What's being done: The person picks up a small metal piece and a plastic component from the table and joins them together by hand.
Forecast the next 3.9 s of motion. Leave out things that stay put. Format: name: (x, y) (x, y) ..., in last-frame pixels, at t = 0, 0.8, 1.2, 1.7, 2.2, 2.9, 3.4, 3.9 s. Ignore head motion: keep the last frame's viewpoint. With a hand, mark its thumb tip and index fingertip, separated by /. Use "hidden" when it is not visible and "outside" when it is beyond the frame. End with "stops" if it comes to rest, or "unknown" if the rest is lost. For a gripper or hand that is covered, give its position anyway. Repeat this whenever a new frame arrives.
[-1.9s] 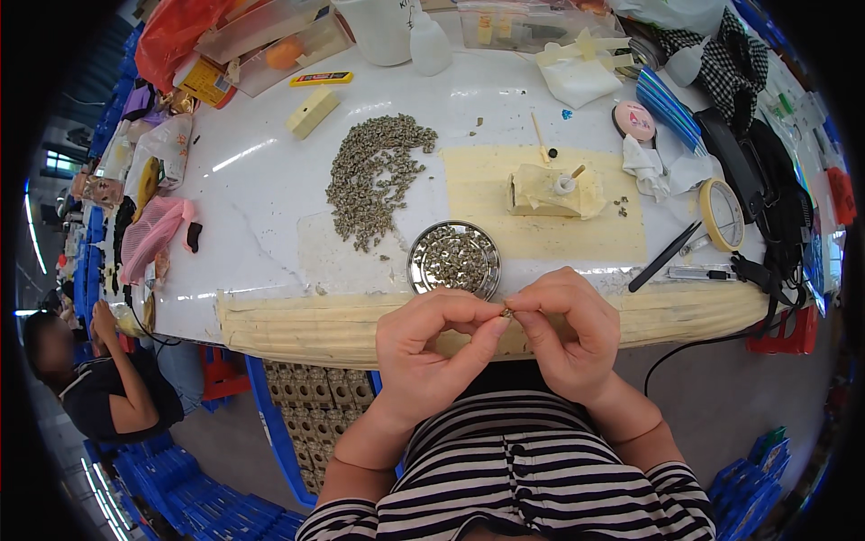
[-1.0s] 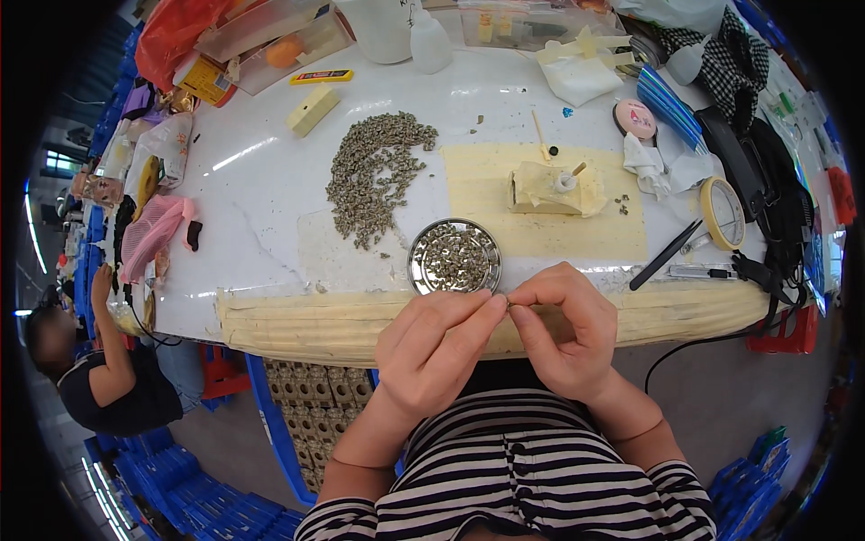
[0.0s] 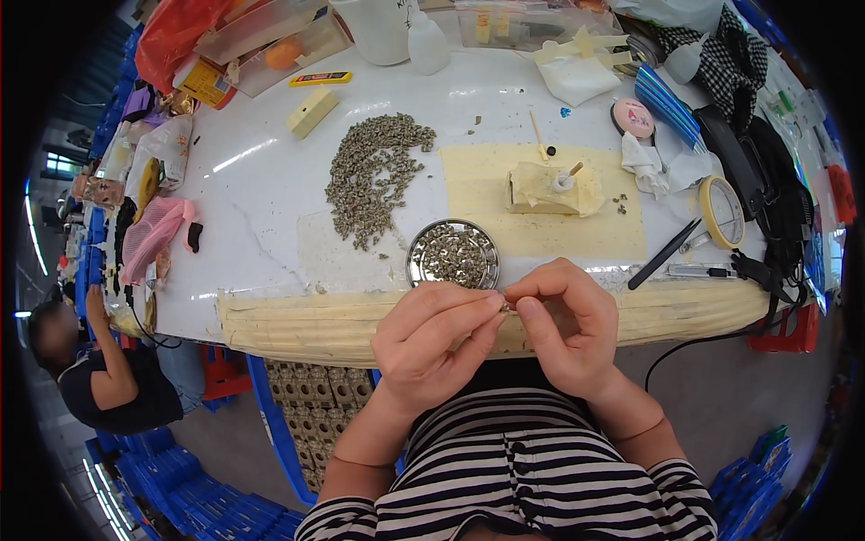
small metal piece: (507, 307) (476, 297) (481, 298) (506, 307) (508, 260) (509, 261) (514, 265) hidden
thin wooden glue applicator stick: (576, 169) (576, 169) (576, 169) (576, 169) (576, 169) (593, 202) (561, 247) (559, 247)
left hand: (493, 310)/(495, 299) (464, 301)/(465, 291) (472, 302)/(471, 291) (496, 308)/(495, 295) (500, 270)/(497, 257) (500, 272)/(495, 256) (505, 274)/(503, 259) unknown
right hand: (518, 302)/(516, 295) outside outside outside (585, 185)/(591, 168) (604, 199)/(613, 196) (573, 236)/(566, 230) (565, 238)/(563, 231)

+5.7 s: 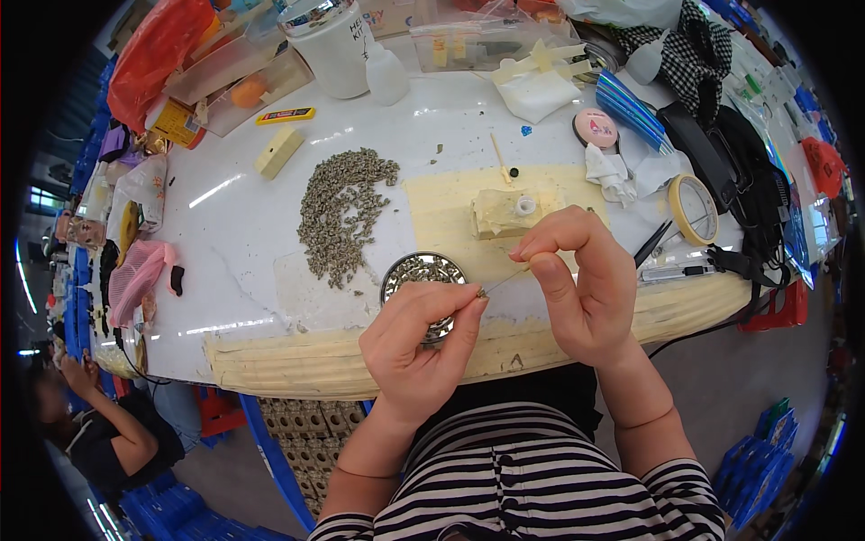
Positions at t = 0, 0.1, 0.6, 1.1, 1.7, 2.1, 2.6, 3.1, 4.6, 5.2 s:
small metal piece: (482, 292) (482, 292) (481, 296) (493, 307) (496, 299) (503, 311) (507, 311) (502, 332) (512, 332) (511, 310)
thin wooden glue applicator stick: (518, 272) (520, 271) (531, 234) (540, 199) stops
left hand: (475, 301)/(468, 289) (475, 301)/(468, 289) (474, 304)/(468, 289) (486, 314)/(489, 299) (485, 306)/(485, 297) (490, 316)/(492, 306) (493, 316)/(494, 305) (495, 331)/(494, 320) (503, 331)/(503, 327) (496, 311)/(497, 305)
right hand: (523, 256)/(530, 252) (526, 253)/(532, 250) (553, 195)/(563, 183) (494, 306)/(508, 305) (502, 303)/(514, 294) (507, 305)/(508, 305) (513, 303)/(511, 303) (504, 319)/(490, 326) (514, 319)/(499, 328) (518, 321)/(513, 305)

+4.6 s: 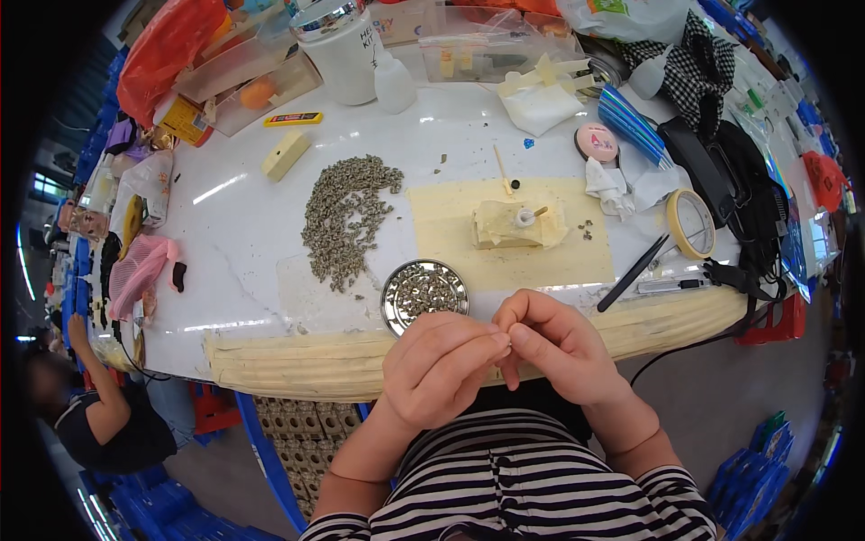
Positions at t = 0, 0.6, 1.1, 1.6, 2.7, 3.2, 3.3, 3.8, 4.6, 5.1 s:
small metal piece: (508, 339) (508, 318) (509, 312) hidden (509, 324) (504, 334) (504, 333) (506, 327) (508, 312) (508, 345)
left hand: (499, 339)/(500, 335) (493, 318)/(495, 313) (493, 313)/(497, 306) (504, 331)/(508, 322) (499, 325)/(499, 315) (491, 330)/(493, 326) (491, 330)/(493, 326) (492, 325)/(497, 321) (495, 320)/(500, 310) (489, 343)/(501, 330)
right hand: (511, 327)/(496, 336) (514, 329)/(510, 313) (511, 321)/(517, 307) (523, 329)/(522, 326) (514, 323)/(511, 314) (512, 325)/(499, 317) (512, 325)/(498, 317) (510, 331)/(508, 317) (510, 319)/(517, 312) (514, 329)/(504, 328)

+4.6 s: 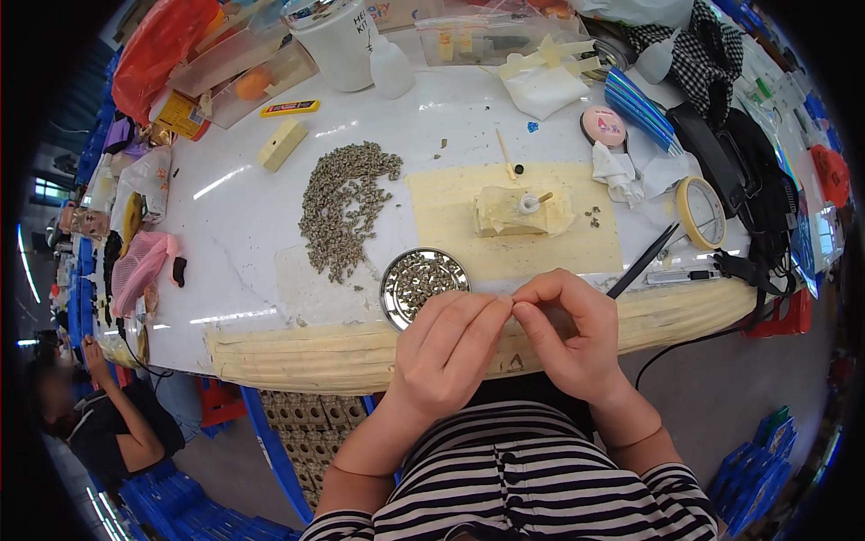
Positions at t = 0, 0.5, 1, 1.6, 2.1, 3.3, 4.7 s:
small metal piece: (512, 303) (512, 337) (512, 314) (515, 306) (516, 311) (516, 313) (509, 309)
left hand: (499, 311)/(504, 302) (492, 336)/(504, 323) (498, 316)/(499, 307) (503, 311)/(508, 305) (501, 313)/(505, 305) (503, 314)/(507, 308) (496, 311)/(496, 306)
right hand: (514, 310)/(521, 302) (518, 322)/(507, 320) (509, 327)/(519, 315) (517, 308)/(526, 301) (519, 310)/(524, 305) (520, 311)/(524, 306) (517, 321)/(517, 300)

